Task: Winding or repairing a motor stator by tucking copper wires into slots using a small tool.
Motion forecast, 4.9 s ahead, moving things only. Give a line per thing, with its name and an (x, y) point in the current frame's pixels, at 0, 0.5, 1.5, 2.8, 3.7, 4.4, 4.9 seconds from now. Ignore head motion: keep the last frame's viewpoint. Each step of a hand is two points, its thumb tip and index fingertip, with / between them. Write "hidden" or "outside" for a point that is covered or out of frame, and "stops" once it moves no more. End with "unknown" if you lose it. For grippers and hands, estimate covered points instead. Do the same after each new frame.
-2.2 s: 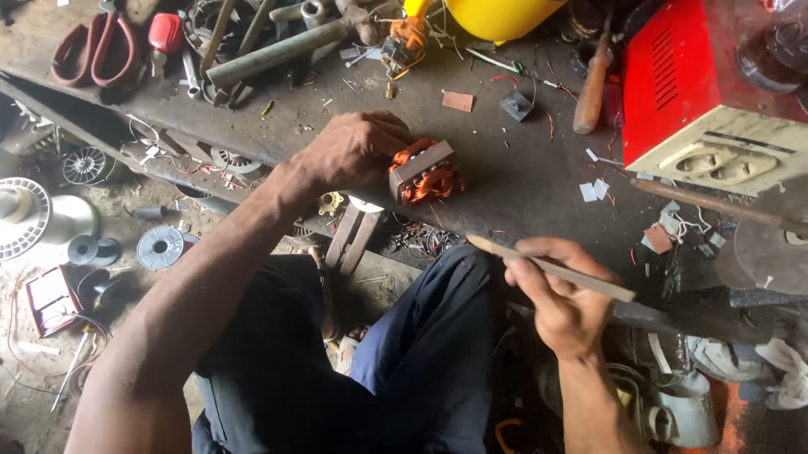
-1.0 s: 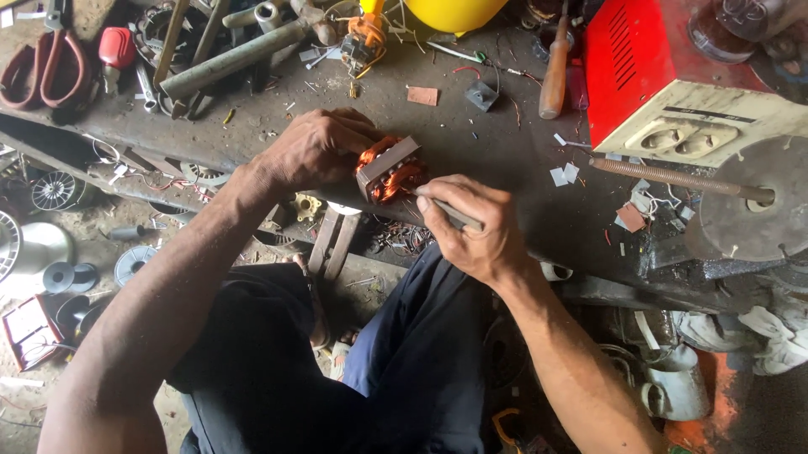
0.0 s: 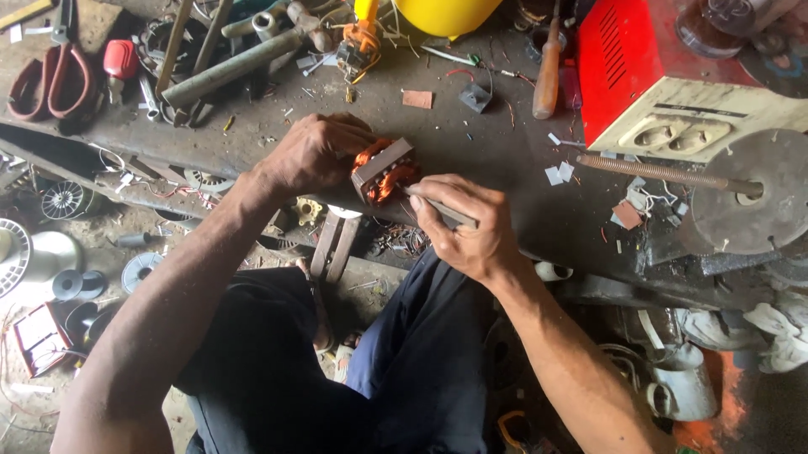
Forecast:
left hand: (361, 158)/(374, 172) (363, 155)/(369, 172) (363, 161)/(380, 168) (362, 160)/(377, 166) (360, 161)/(383, 127) (364, 165)/(405, 148) (368, 161)/(403, 147)

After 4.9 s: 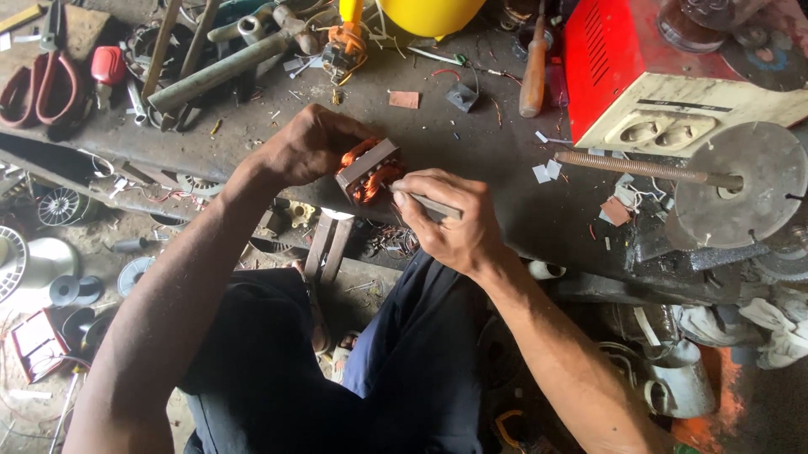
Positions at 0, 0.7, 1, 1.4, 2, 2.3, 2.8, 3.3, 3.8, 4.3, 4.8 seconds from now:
flat wooden stick tool: (424, 202) (424, 212) (426, 220) (427, 206) (418, 225) (431, 215) (442, 236) (385, 223) (388, 221) (393, 224) (389, 229)
left hand: (351, 161)/(386, 146) (361, 164)/(384, 145) (353, 166)/(385, 145) (353, 166)/(387, 146) (362, 169)/(384, 145) (365, 173)/(386, 149) (357, 173)/(382, 144) (357, 171)/(383, 144) (341, 173)/(387, 145) (348, 178)/(389, 148) (344, 180)/(387, 153)
right hand: (398, 193)/(394, 190) (399, 199)/(391, 195) (409, 209)/(400, 208) (402, 195)/(396, 192) (398, 211)/(390, 205) (407, 203)/(401, 198) (417, 224)/(409, 218) (394, 217)/(390, 201) (387, 200)/(397, 203) (399, 203)/(403, 208) (400, 217)/(405, 210)

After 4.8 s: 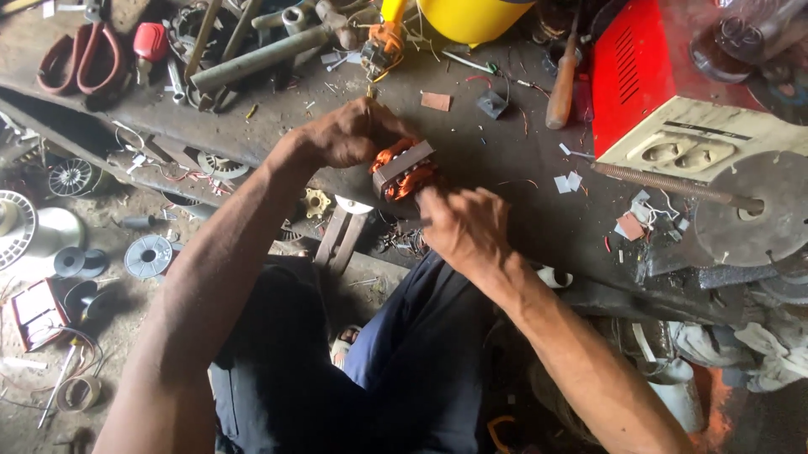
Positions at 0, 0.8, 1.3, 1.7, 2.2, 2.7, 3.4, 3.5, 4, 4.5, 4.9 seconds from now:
flat wooden stick tool: (414, 224) (531, 243) (462, 212) (463, 216) (463, 211) (461, 212) (458, 210) (459, 212) (455, 225) (410, 218) (416, 221)
left hand: (384, 172)/(425, 150) (398, 163)/(426, 142) (398, 160)/(423, 142) (395, 165)/(421, 150) (394, 169)/(420, 150) (390, 163)/(425, 143) (390, 167)/(424, 145) (392, 165)/(424, 145) (395, 176)/(424, 148) (392, 169)/(419, 150) (393, 164)/(419, 147)
right hand: (426, 214)/(431, 207) (504, 236)/(494, 228) (434, 197)/(431, 192) (433, 198)/(429, 194) (439, 198)/(432, 196) (436, 204)/(431, 202) (433, 198)/(431, 196) (434, 198)/(432, 197) (464, 215)/(452, 213) (418, 191)/(422, 201) (435, 229)/(428, 208)

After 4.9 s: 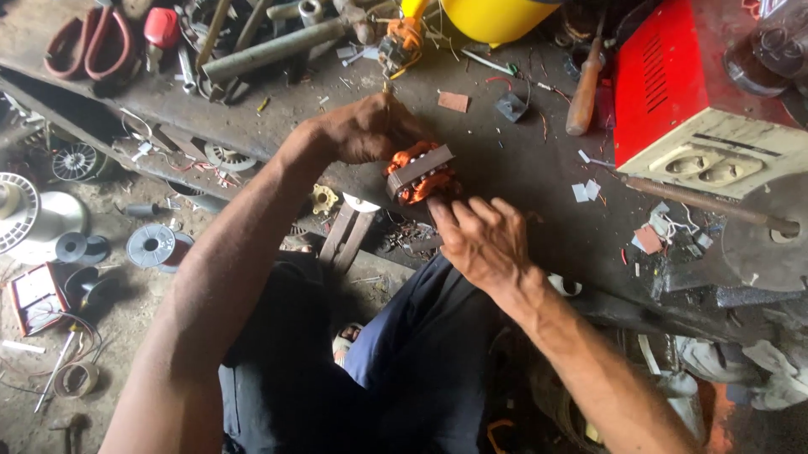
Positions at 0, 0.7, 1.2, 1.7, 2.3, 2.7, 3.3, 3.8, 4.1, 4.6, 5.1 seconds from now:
flat wooden stick tool: (429, 224) (531, 204) (525, 199) (443, 398) hidden hidden hidden outside outside hidden hidden
small white insulation paper piece: (581, 193) (581, 193) (581, 193) (581, 193) (581, 193) (566, 245) (443, 313) (414, 303) stops
left hand: (409, 165)/(436, 149) (410, 173)/(431, 181) (399, 173)/(423, 179) (379, 173)/(386, 165) (369, 231)/(369, 228) (347, 232)/(344, 229) (427, 326)/(425, 320) (403, 308)/(402, 312) (418, 338)/(414, 300) (420, 323)/(414, 301) (414, 329)/(424, 297)
right hand: (448, 233)/(442, 211) (447, 203)/(431, 186) (442, 203)/(428, 188) (427, 393)/(414, 377) (583, 224)/(591, 203) (558, 269)/(565, 254) (447, 319)/(459, 304) (409, 308)/(411, 301) (417, 311)/(424, 299) (414, 304)/(412, 299) (427, 312)/(427, 297)

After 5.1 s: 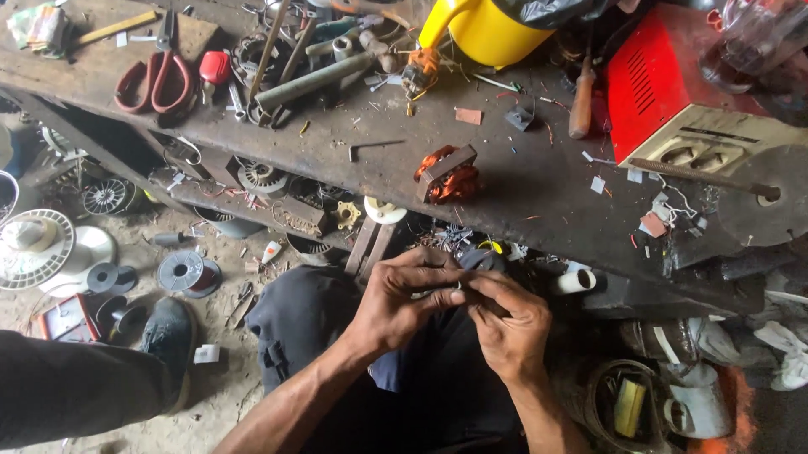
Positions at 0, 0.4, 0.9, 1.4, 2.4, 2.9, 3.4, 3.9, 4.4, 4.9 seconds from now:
small white insulation paper piece: (460, 286) (463, 286) (462, 250) hidden hidden hidden hidden hidden hidden hidden
left hand: (465, 299)/(470, 272) (467, 297)/(464, 279) (461, 252)/(455, 244) (443, 179)/(455, 172) (443, 184)/(454, 178) stops
right hand: (466, 295)/(466, 281) (458, 293)/(459, 284) (469, 255)/(469, 255) (463, 199)/(455, 199) (460, 193)/(464, 201) (452, 197)/(466, 203) (450, 198)/(470, 202) (456, 193)/(460, 199) (463, 198)/(458, 198) (459, 192)/(463, 195)

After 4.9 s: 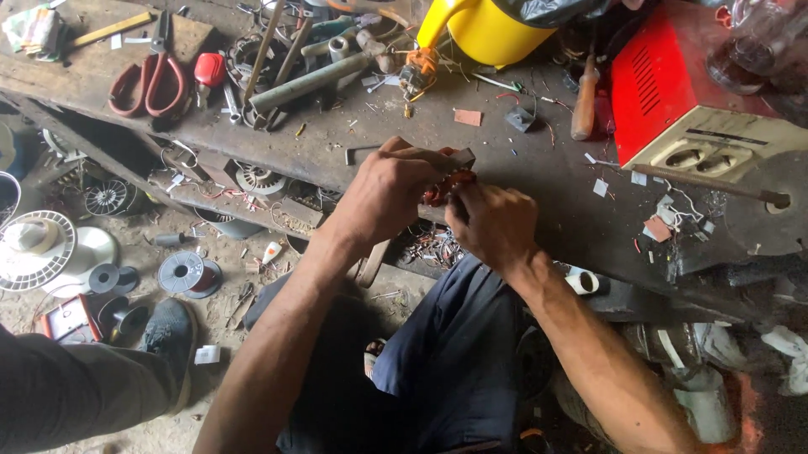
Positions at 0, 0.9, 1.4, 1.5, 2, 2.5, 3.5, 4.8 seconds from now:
flat wooden stick tool: hidden (485, 447) (485, 447) (485, 447) hidden hidden hidden (547, 212)
copper-wound motor stator: (448, 175) (453, 173) (453, 173) (454, 173) (451, 174) (445, 173) (470, 177) (467, 165)
left hand: (438, 183)/(446, 185) (440, 185)/(448, 180) (439, 182)/(449, 181) (439, 181)/(449, 180) (441, 181)/(452, 178) (433, 176)/(437, 154) (478, 135)/(471, 148) (311, 214)/(319, 199)
right hand: (455, 195)/(460, 198) (469, 208)/(448, 194) (468, 205)/(445, 195) (467, 211)/(448, 203) (459, 218)/(448, 204) (452, 224)/(448, 214) (481, 429)/(479, 421) (501, 209)/(510, 199)

